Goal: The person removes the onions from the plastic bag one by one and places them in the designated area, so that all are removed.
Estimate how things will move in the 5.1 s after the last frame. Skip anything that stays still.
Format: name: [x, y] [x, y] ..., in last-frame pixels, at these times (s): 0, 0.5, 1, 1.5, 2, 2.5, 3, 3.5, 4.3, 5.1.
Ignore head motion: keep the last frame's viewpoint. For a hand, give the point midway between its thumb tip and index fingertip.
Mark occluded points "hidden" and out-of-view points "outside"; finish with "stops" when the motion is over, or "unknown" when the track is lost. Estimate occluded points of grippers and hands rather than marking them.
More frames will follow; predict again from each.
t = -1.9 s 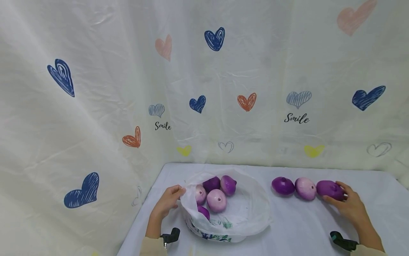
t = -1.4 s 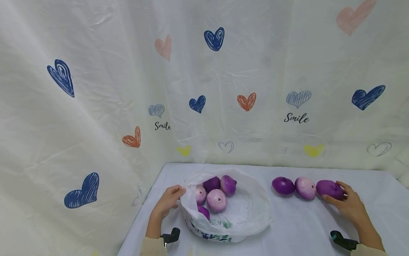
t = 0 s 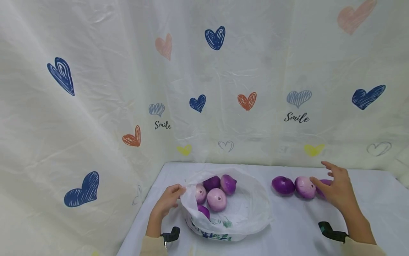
pale pink onion: [217, 200] [217, 200] [217, 200] [216, 200] [214, 200] [215, 200] [215, 197] [217, 191] [235, 195] [262, 191]
right hand: [324, 171] [278, 174] [238, 197] [221, 201] [218, 201] [218, 202] [219, 199] [220, 194] [238, 198] [267, 193]

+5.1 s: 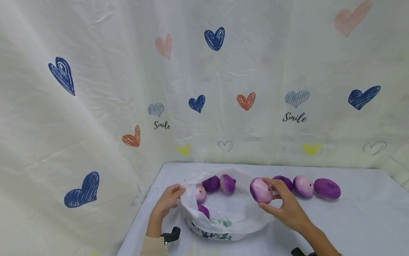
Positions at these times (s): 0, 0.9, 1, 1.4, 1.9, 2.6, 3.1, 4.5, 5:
pale pink onion: [261, 191] [276, 184] [278, 184] [282, 184] [285, 190] [287, 197] [288, 200] stops
right hand: [267, 192] [282, 186] [284, 185] [288, 185] [289, 190] [292, 196] [293, 199] stops

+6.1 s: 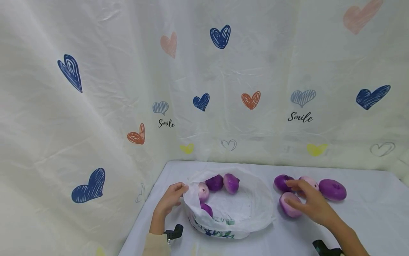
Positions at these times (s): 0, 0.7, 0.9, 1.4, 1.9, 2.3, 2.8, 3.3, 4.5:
purple and pink onion: [231, 183] [231, 183] [231, 183] [231, 183] [231, 183] [231, 182] [231, 183] [237, 184] [260, 184]
right hand: [292, 192] [254, 199] [246, 194] [240, 185] [238, 181] [237, 181] [238, 182] [243, 184] [267, 187]

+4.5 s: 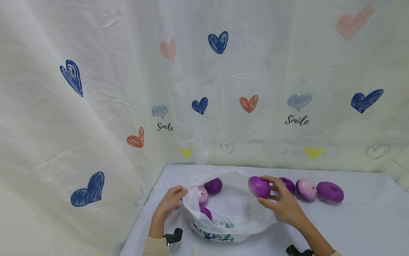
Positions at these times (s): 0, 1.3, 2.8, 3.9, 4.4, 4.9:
purple and pink onion: [259, 187] [284, 189] [312, 196] [315, 205] [314, 207] [313, 209]
right hand: [265, 189] [290, 192] [319, 198] [322, 206] stops

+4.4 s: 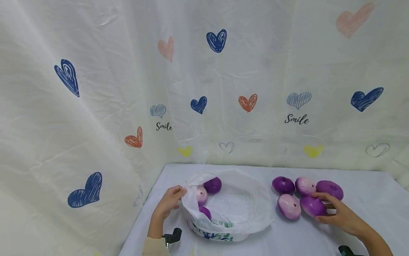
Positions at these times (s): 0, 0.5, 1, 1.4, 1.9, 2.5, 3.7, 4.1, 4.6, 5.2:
right hand: [321, 207] [321, 207] [321, 207] [323, 201] [302, 195] [250, 211] [211, 211] [208, 213] [207, 216] [209, 216]

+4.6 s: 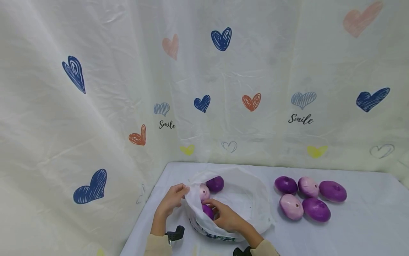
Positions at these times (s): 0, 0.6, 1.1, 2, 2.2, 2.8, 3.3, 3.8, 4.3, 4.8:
dark purple onion: [208, 212] [208, 212] [209, 211] [221, 208] [227, 206] [243, 202] [262, 200] [276, 194] [290, 189] [308, 186]
right hand: [210, 214] [211, 215] [213, 214] [229, 208] [235, 207] [251, 204] [271, 202] [287, 195] [301, 191] [320, 188]

